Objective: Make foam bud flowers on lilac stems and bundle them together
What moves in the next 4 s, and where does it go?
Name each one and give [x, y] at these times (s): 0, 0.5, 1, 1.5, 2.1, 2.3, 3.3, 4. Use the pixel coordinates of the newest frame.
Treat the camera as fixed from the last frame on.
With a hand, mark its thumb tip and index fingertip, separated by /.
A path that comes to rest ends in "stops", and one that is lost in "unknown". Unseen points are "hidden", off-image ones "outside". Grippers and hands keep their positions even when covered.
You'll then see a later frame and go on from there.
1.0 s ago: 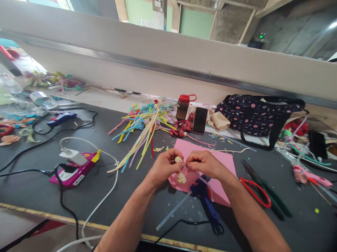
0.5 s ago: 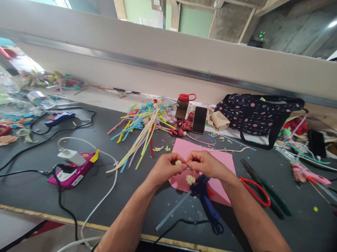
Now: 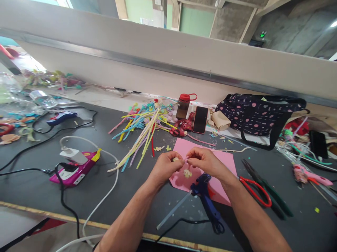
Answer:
lilac stem with two cream foam buds: [186, 165] [184, 163] [186, 165] [186, 165] [185, 165] [187, 163] [188, 170] [188, 174]
left hand: [183, 163]/[182, 164] [184, 158]/[182, 161] [185, 159]/[185, 164] [186, 160]/[183, 165] [185, 159]/[183, 160] [186, 159]/[184, 160] [188, 165]/[185, 167] [187, 171]/[184, 170]
right hand: [189, 161]/[186, 159] [187, 161]/[185, 158] [190, 160]/[187, 165] [189, 161]/[185, 165] [188, 160]/[186, 164] [189, 159]/[187, 163] [188, 165]/[188, 170] [189, 168]/[190, 173]

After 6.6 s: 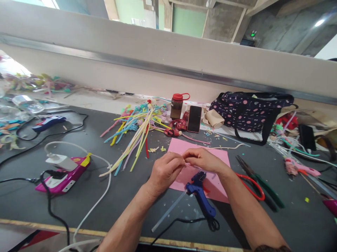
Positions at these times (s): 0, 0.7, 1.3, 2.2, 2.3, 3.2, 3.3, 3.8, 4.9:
lilac stem with two cream foam buds: [186, 165] [187, 165] [182, 164] [177, 163] [176, 162] [174, 157] [174, 156] [174, 156] [177, 161]
left hand: [181, 165]/[186, 166] [183, 166]/[185, 168] [177, 156]/[175, 154] [174, 161]/[174, 164] [175, 161]/[176, 162] [176, 156]/[176, 157] [175, 156]/[174, 156] [175, 156]/[174, 155] [176, 162]/[176, 162]
right hand: [187, 161]/[181, 162] [187, 162]/[189, 166] [184, 155]/[183, 159] [180, 160]/[177, 163] [179, 161]/[177, 163] [179, 160]/[175, 161] [177, 163]/[173, 164] [178, 158]/[175, 158] [179, 161]/[180, 162]

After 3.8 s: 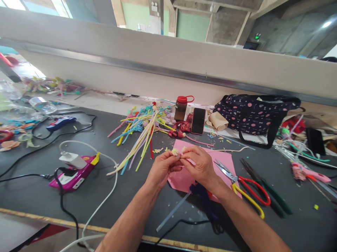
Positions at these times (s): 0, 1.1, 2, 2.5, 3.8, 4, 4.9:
lilac stem with two cream foam buds: [180, 157] [182, 162] [184, 152] [186, 156] stops
left hand: [180, 157]/[179, 156] [181, 163]/[181, 163] [180, 156]/[182, 157] [184, 159]/[188, 164] [186, 163]/[186, 167] [188, 164]/[187, 168] [186, 162]/[183, 167]
right hand: [183, 159]/[181, 159] [184, 162]/[185, 163] [188, 154]/[186, 151] [187, 155]/[187, 158] [187, 154]/[187, 158] [187, 155]/[190, 161] [186, 157]/[185, 162]

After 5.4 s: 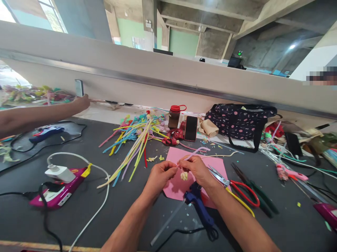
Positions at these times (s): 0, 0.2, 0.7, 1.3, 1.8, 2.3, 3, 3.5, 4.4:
lilac stem with two cream foam buds: [182, 163] [181, 165] [182, 165] [181, 163] [180, 164] [178, 164] [177, 163] [174, 155] [181, 162]
left hand: [177, 168]/[176, 172] [177, 167]/[176, 171] [178, 168]/[177, 172] [175, 164]/[175, 161] [176, 168]/[175, 165] [172, 167]/[173, 167] [172, 166]/[171, 167] [169, 161]/[168, 163] [175, 167]/[174, 168]
right hand: [180, 163]/[179, 166] [180, 165]/[178, 165] [180, 165]/[180, 167] [183, 159]/[183, 160] [182, 160]/[182, 161] [182, 160]/[180, 162] [183, 165]/[180, 161] [184, 145]/[184, 143] [193, 156]/[190, 151]

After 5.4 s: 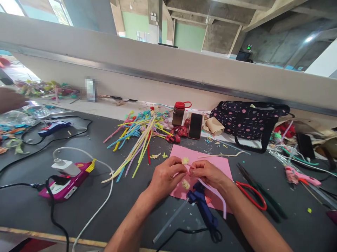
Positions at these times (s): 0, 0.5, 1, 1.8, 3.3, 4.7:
lilac stem with two cream foam buds: [190, 173] [195, 170] [185, 167] [174, 161] [179, 166] [180, 167]
thin lilac stem with one cream foam bud: [193, 168] [200, 160] [191, 158] [191, 165] [185, 165] [185, 166]
left hand: [184, 173]/[188, 173] [181, 164]/[180, 157] [186, 169]/[185, 172] [177, 160]/[178, 164] [183, 169]/[183, 170] [181, 168]/[179, 166]
right hand: [192, 173]/[194, 175] [193, 164]/[196, 166] [186, 159]/[189, 162] [191, 157]/[186, 156] [182, 165]/[182, 166] [184, 164]/[181, 163]

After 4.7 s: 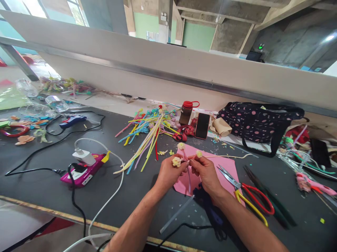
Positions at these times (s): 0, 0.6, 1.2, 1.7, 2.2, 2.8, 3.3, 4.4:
lilac stem with two cream foam buds: [187, 163] [188, 163] [199, 150] [194, 155] [191, 157] stops
thin lilac stem with one cream foam bud: [192, 162] [191, 163] [198, 156] [193, 158] [194, 160] stops
right hand: [191, 161]/[188, 160] [190, 162]/[188, 166] [200, 153]/[199, 159] [196, 156]/[196, 161] [193, 159]/[192, 163] [192, 160]/[191, 163] [193, 159]/[192, 161] [192, 162]/[192, 166]

